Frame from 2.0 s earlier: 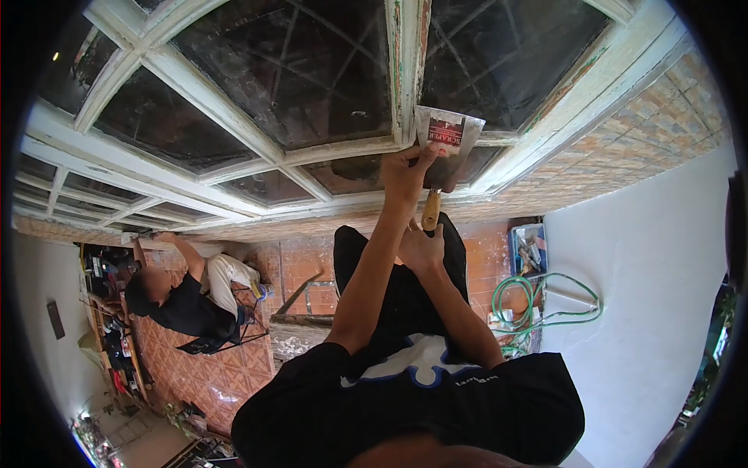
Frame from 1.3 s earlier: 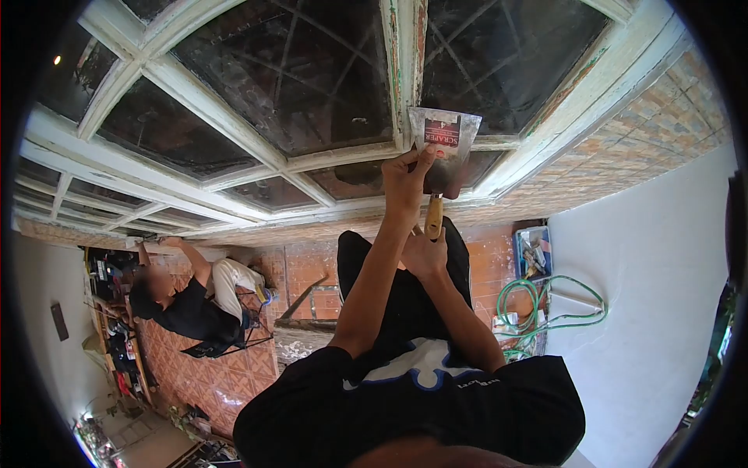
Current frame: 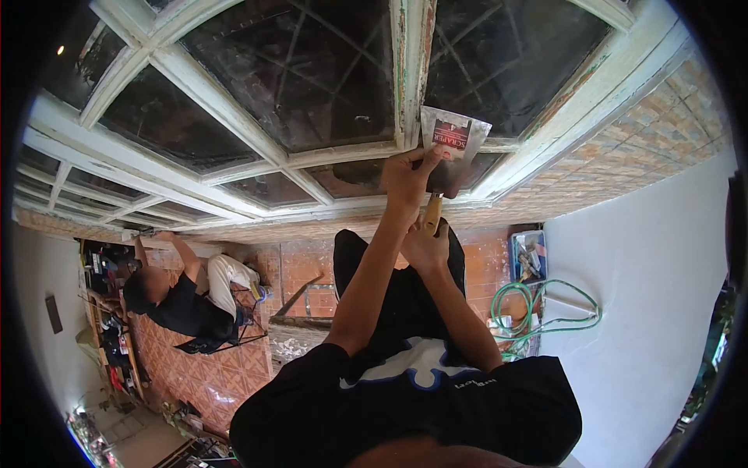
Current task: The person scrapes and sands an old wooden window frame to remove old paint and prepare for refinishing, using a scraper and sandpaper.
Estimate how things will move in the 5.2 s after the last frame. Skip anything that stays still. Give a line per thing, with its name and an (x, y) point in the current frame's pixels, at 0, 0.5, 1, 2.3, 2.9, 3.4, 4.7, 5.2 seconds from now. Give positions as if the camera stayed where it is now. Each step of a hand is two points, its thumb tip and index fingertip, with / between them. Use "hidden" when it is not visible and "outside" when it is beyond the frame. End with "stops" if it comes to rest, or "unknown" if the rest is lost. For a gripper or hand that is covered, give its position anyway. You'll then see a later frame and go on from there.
metal scraper with wooden handle: (444, 161) (440, 155) (437, 154) (442, 153) (442, 145) (442, 151) (442, 149) (444, 141)
left hand: (438, 148)/(442, 156) (433, 141)/(440, 148) (432, 141)/(438, 150) (438, 140)/(444, 147) (438, 134)/(443, 143) (438, 138)/(444, 148) (437, 137)/(442, 143) (439, 134)/(447, 142)
right hand: (428, 226)/(420, 204) (445, 221)/(410, 206) (387, 218)/(405, 198) (443, 226)/(412, 210) (386, 208)/(408, 181) (454, 215)/(417, 198) (450, 212)/(413, 196) (436, 202)/(417, 177)

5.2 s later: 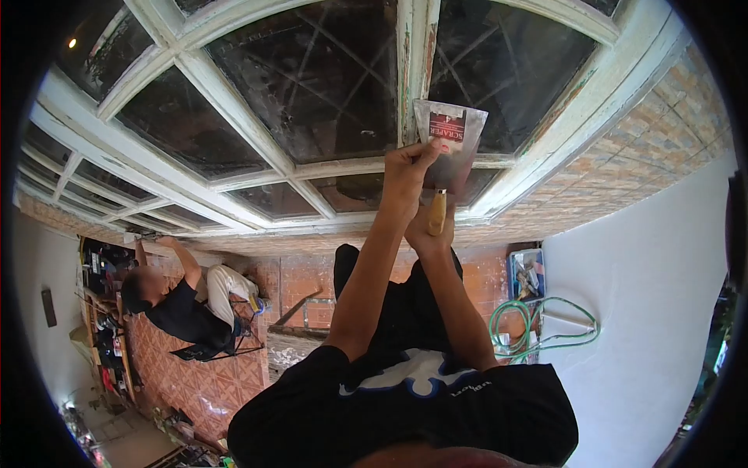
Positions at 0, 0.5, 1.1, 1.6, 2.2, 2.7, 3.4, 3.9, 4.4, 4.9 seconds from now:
metal scraper with wooden handle: (443, 156) (439, 163) (442, 170) (443, 168) (434, 169) (430, 167) (432, 165) (442, 207) (447, 192) (440, 162)
reddish-brown sandpaper: (453, 184) (453, 185) (454, 190) (446, 189) (436, 192) (433, 192) (439, 192) (430, 222) (358, 175) (409, 153)
left hand: (438, 148)/(446, 156) (433, 152)/(440, 157) (432, 152)/(442, 160) (427, 151)/(438, 161) (420, 153)/(430, 162) (416, 151)/(429, 159) (423, 154)/(434, 162) (430, 205)/(424, 214) (380, 185)/(376, 175) (434, 162)/(430, 161)
right hand: (435, 215)/(418, 191) (448, 225)/(408, 211) (457, 217)/(410, 202) (429, 201)/(404, 194) (421, 231)/(385, 221) (362, 229)/(373, 221) (360, 240)/(371, 229) (414, 247)/(407, 240) (434, 218)/(429, 224) (435, 181)/(431, 179)

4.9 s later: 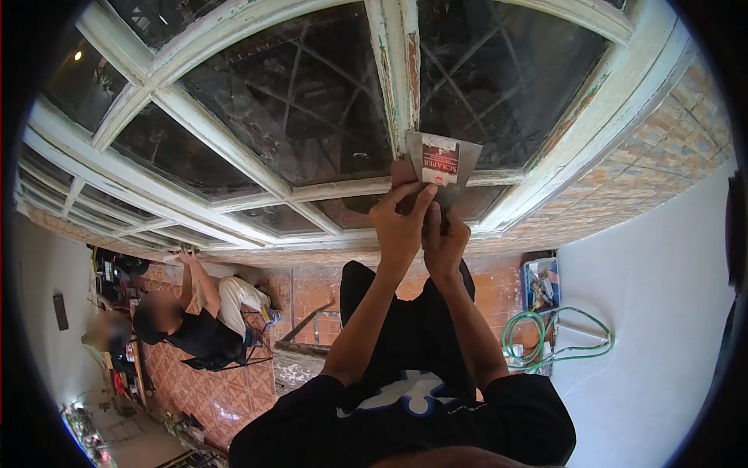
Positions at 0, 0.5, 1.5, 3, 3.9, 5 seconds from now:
left hand: (429, 187)/(426, 185) (420, 186)/(425, 194) (422, 178)/(422, 187) (422, 174)/(421, 184) (423, 179)/(423, 188) (417, 173)/(417, 183)
right hand: (433, 206)/(430, 203) (424, 211)/(425, 207) (432, 195)/(422, 214) (433, 189)/(424, 213) (433, 192)/(423, 215) (429, 187)/(419, 211)

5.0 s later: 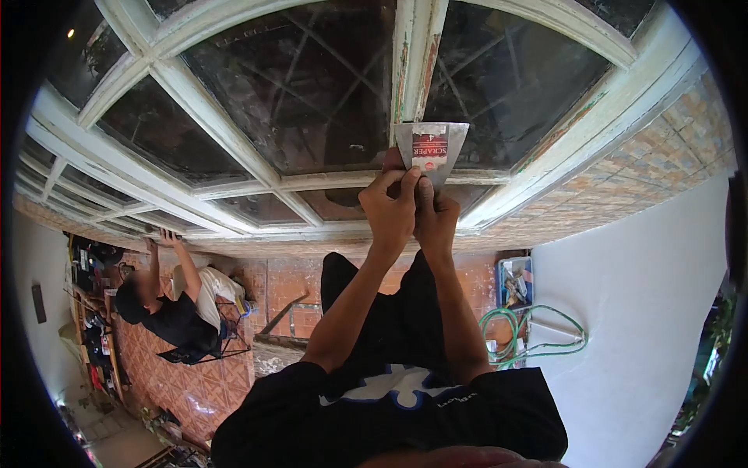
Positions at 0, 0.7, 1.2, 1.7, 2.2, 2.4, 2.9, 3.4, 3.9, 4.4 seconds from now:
metal scraper with wooden handle: (429, 170) (427, 167) (428, 171) (431, 169) (432, 165) (431, 170) (434, 163) (440, 160) (440, 146) (446, 140)
reddish-brown sandpaper: (394, 161) (392, 160) (393, 161) (395, 159) (396, 155) (394, 159) (397, 152) (403, 147) (402, 139) (406, 133)
left hand: (416, 169)/(414, 178) (411, 169)/(409, 178) (414, 168)/(412, 178) (417, 169)/(412, 176) (418, 166)/(412, 175) (418, 164)/(414, 173) (419, 158)/(417, 167) (424, 160)/(421, 170) (424, 150)/(421, 162) (431, 131)/(430, 143)
right hand: (424, 182)/(412, 206) (420, 180)/(410, 206) (422, 179)/(412, 206) (426, 177)/(416, 206) (426, 173)/(417, 204) (426, 176)/(415, 205) (428, 171)/(418, 200) (434, 169)/(423, 199) (431, 162)/(419, 192) (441, 148)/(428, 179)

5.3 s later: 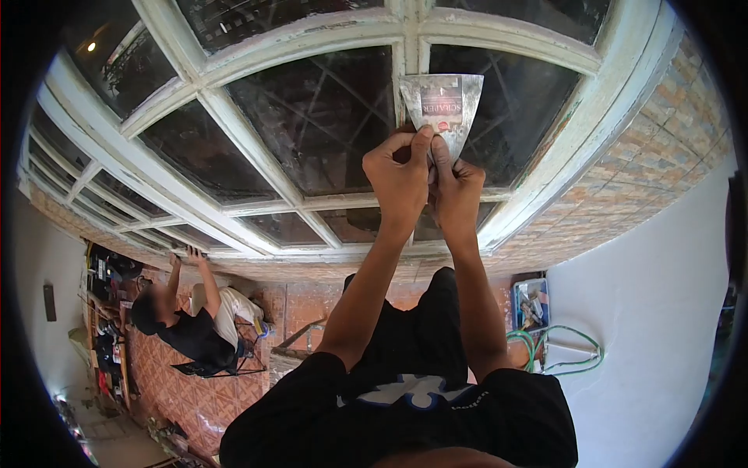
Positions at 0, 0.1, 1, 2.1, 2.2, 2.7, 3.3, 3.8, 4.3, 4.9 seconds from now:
metal scraper with wooden handle: (443, 132) (445, 129) (456, 134) (452, 129) (454, 130) (454, 174) (432, 199) (434, 168) (444, 156) (444, 155)
reddish-brown sandpaper: (404, 133) (406, 127) (415, 126) (411, 125) (415, 131) (427, 191) (447, 189) (451, 157) hidden hidden
left hand: (430, 127)/(430, 144) (430, 126)/(430, 143) (443, 127)/(441, 144) (439, 127)/(439, 148) (440, 127)/(442, 147) (422, 173)/(428, 181) (435, 206)/(435, 202) (454, 163)/(448, 163) (464, 155)/(455, 159) (457, 151)/(454, 164)
right hand: (439, 143)/(430, 178) (439, 141)/(431, 177) (452, 137)/(448, 181) (451, 135)/(449, 183) (453, 133)/(452, 182) (456, 186)/(456, 223) (446, 212)/(447, 250) (449, 176)/(455, 212) (457, 165)/(462, 199) (463, 164)/(463, 200)

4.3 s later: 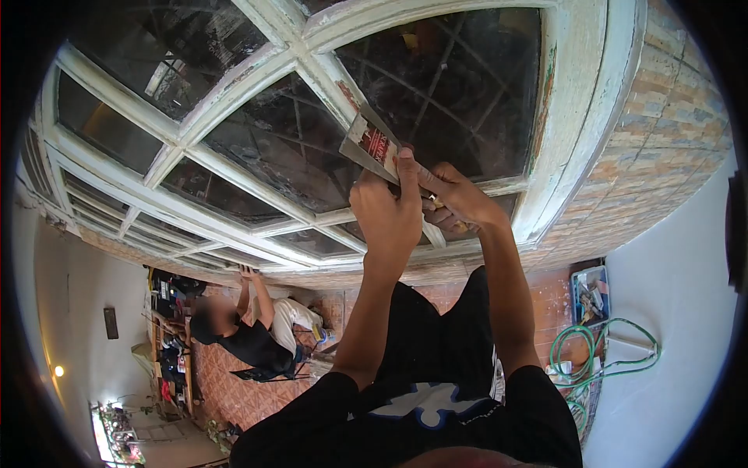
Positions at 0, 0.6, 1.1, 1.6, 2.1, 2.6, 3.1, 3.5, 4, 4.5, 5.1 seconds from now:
metal scraper with wooden handle: (395, 161) (393, 160) (409, 178) (416, 217) (433, 287) (408, 295) (408, 267) (414, 278) (413, 222) (420, 220) (423, 223)
reddish-brown sandpaper: hidden hidden (434, 216) (411, 239) (425, 306) (403, 309) (392, 276) (406, 293) (423, 254) (431, 238) (434, 241)
left hand: (409, 156)/(410, 161) (400, 153)/(407, 167) (431, 173)/(428, 170) (423, 217)/(424, 220) (435, 286)/(433, 289) (408, 293)/(411, 296) (397, 273)/(406, 278) (405, 277)/(415, 280) (411, 246)/(429, 248) (410, 222)/(426, 215) (413, 225)/(428, 218)
right hand: (413, 167)/(432, 204) (420, 165)/(431, 205) (450, 224)/(454, 203) (437, 259)/(444, 239) (441, 314)/(443, 305) (415, 313)/(416, 314) (406, 287)/(413, 291) (418, 291)/(424, 297) (423, 227)/(431, 220) stops

